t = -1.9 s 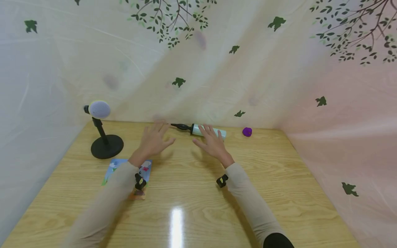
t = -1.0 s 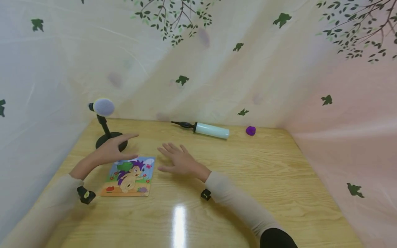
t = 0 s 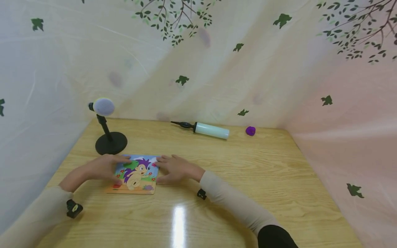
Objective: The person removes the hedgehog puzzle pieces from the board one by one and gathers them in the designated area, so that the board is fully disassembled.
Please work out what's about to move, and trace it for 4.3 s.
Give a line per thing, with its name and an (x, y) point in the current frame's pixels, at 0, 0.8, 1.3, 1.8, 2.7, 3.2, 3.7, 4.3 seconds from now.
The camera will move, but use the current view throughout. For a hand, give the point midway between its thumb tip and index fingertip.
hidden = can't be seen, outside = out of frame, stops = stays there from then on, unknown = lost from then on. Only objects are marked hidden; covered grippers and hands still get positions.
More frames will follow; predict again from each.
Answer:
hedgehog puzzle board: (135, 174) (180, 163) (203, 160) (211, 160) stops
blue and green puzzle piece: (127, 163) (173, 153) (195, 150) (202, 150) stops
purple and green puzzle piece: (139, 162) (182, 153) (204, 150) (211, 150) stops
blue and pink puzzle piece: (151, 163) (192, 154) (213, 151) (221, 151) stops
left hand: (130, 174) (174, 162) (196, 159) (204, 159) (203, 155) stops
right hand: (156, 171) (197, 162) (216, 160) (224, 160) unknown

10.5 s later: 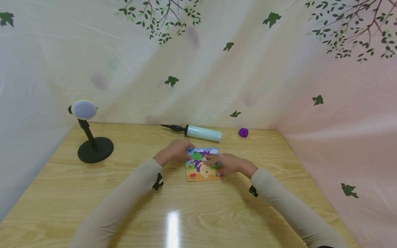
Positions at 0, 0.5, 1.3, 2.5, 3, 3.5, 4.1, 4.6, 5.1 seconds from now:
blue and green puzzle piece: (194, 154) (191, 153) (137, 151) (129, 153) stops
left hand: (194, 154) (189, 152) (138, 150) (130, 153) (132, 152) (167, 149) (195, 154) (200, 155) (200, 155)

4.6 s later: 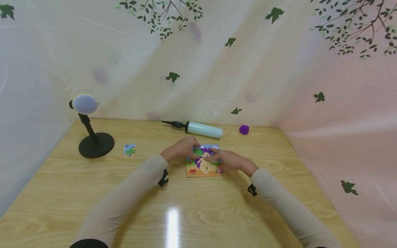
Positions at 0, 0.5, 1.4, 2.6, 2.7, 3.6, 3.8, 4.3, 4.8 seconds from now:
purple and green puzzle piece: (203, 151) (203, 151) (203, 151) (203, 150) (203, 150) (199, 149) (195, 148) (174, 143) (155, 147)
left hand: (201, 152) (200, 152) (200, 152) (200, 149) (200, 150) (196, 148) (192, 147) (171, 143) (152, 146)

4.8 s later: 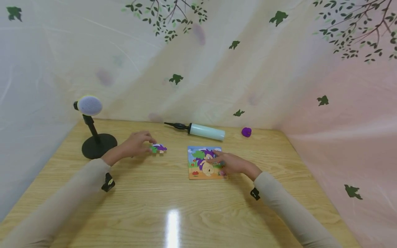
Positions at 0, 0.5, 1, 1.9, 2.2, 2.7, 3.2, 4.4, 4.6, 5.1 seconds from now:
left hand: (155, 147) (150, 149) (148, 149) (148, 149) (148, 149) (147, 149) (170, 142) (214, 155) stops
right hand: (215, 166) (215, 166) (214, 166) (214, 166) (214, 166) (214, 167) (218, 162) (221, 162) stops

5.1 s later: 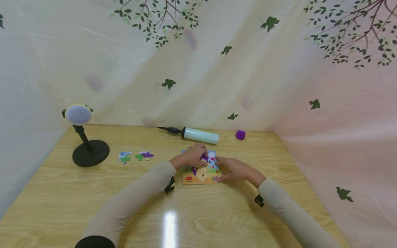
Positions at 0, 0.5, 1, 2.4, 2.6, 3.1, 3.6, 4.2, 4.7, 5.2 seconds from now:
blue and pink puzzle piece: (211, 158) (211, 158) (211, 157) (210, 156) (208, 154) (193, 150) (172, 151) (164, 156) stops
left hand: (208, 161) (209, 159) (210, 158) (209, 156) (207, 155) (193, 152) (172, 151) (163, 155) stops

